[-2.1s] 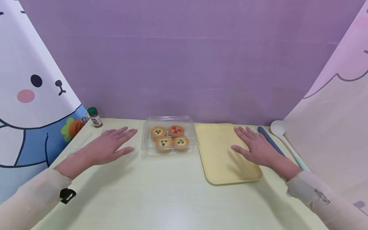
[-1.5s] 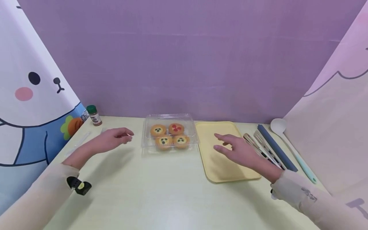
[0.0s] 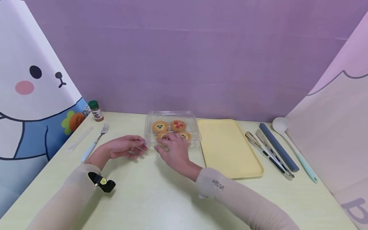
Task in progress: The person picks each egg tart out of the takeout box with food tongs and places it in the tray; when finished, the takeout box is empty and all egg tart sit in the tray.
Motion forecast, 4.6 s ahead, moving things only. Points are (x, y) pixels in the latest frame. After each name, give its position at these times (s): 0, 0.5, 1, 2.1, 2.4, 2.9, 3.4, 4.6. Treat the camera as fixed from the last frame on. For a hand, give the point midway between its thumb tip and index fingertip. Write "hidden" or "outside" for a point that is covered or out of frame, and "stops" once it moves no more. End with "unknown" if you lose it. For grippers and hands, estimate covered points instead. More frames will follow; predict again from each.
right hand: (154, 144) (152, 145) (149, 145) (146, 143) (146, 143) (146, 140) (146, 134) (147, 117)

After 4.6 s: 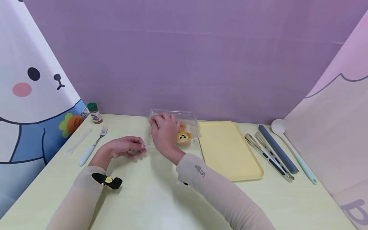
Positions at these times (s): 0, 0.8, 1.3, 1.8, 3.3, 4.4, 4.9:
clear plastic takeout box: (173, 129) (174, 128) (174, 126) (175, 123) (175, 120) stops
right hand: (148, 119) (149, 113) (145, 107) (145, 101) (199, 101) (196, 107) (195, 107)

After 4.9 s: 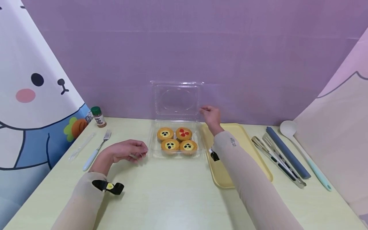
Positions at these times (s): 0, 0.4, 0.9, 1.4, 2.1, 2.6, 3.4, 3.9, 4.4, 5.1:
metal food tongs: (277, 160) (277, 160) (277, 160) (277, 160) (277, 160) (274, 158) (276, 159) (275, 158) (273, 149) (245, 144)
right hand: (199, 109) (200, 110) (228, 125) (261, 138) (273, 151) (273, 155) (277, 162) (277, 164) (280, 153) (253, 144)

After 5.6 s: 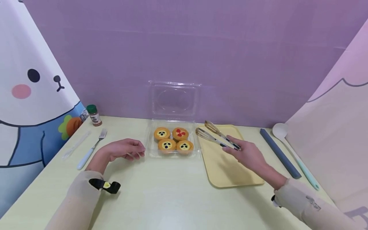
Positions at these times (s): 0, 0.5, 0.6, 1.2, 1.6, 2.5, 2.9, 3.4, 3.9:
metal food tongs: (221, 139) (207, 137) (205, 137) (188, 134) (181, 132) (179, 131) stops
right hand: (224, 142) (210, 140) (208, 140) (191, 136) (183, 134) (180, 132) (180, 133) stops

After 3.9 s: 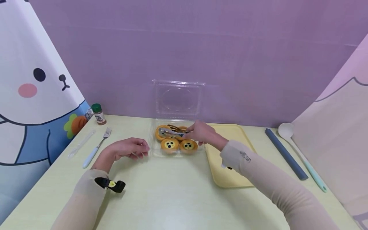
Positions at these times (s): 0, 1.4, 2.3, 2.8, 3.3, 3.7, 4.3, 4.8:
metal food tongs: (181, 132) (179, 132) (181, 132) (182, 129) (188, 125) (197, 122) (214, 122) (230, 127)
egg tart with dark berries: (163, 133) (163, 133) (163, 132) (164, 127) (169, 121) (178, 117) (196, 114) (212, 118)
right hand: (183, 135) (180, 134) (181, 134) (184, 131) (190, 127) (200, 125) (218, 125) (235, 131)

